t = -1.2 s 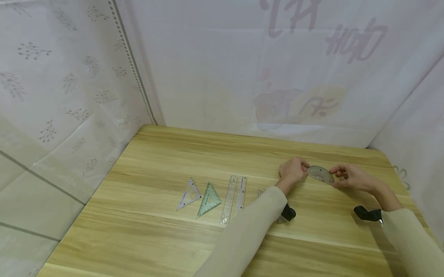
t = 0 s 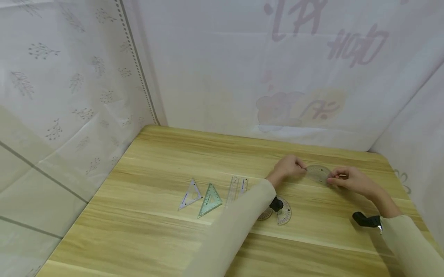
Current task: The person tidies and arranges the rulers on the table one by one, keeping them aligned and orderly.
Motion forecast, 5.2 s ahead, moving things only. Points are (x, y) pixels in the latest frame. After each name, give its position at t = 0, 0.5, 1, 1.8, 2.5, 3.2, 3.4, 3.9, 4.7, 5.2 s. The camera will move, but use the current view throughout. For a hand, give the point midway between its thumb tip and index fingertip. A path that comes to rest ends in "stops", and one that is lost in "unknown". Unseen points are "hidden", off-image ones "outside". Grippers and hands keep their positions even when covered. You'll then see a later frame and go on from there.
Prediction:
gray translucent protractor: (318, 174) (314, 169) (307, 168) (300, 172) (296, 178) (297, 178) (298, 181) (299, 187) (302, 193) (302, 201)
left hand: (303, 171) (299, 167) (290, 166) (284, 169) (278, 178) (280, 178) (280, 179) (283, 182) (286, 188) (286, 193)
right hand: (325, 181) (320, 178) (313, 176) (305, 183) (304, 186) (305, 189) (305, 192) (307, 202) (307, 209) (308, 206)

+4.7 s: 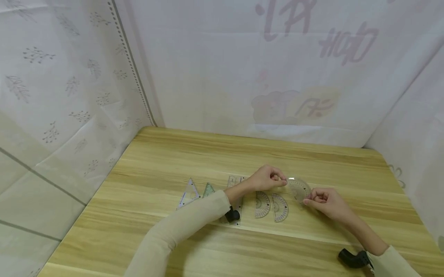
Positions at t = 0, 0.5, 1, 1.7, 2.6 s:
gray translucent protractor: (298, 190) (298, 197) (300, 203) (299, 205) (299, 209)
left hand: (282, 185) (283, 190) (285, 192) (284, 194) (286, 196)

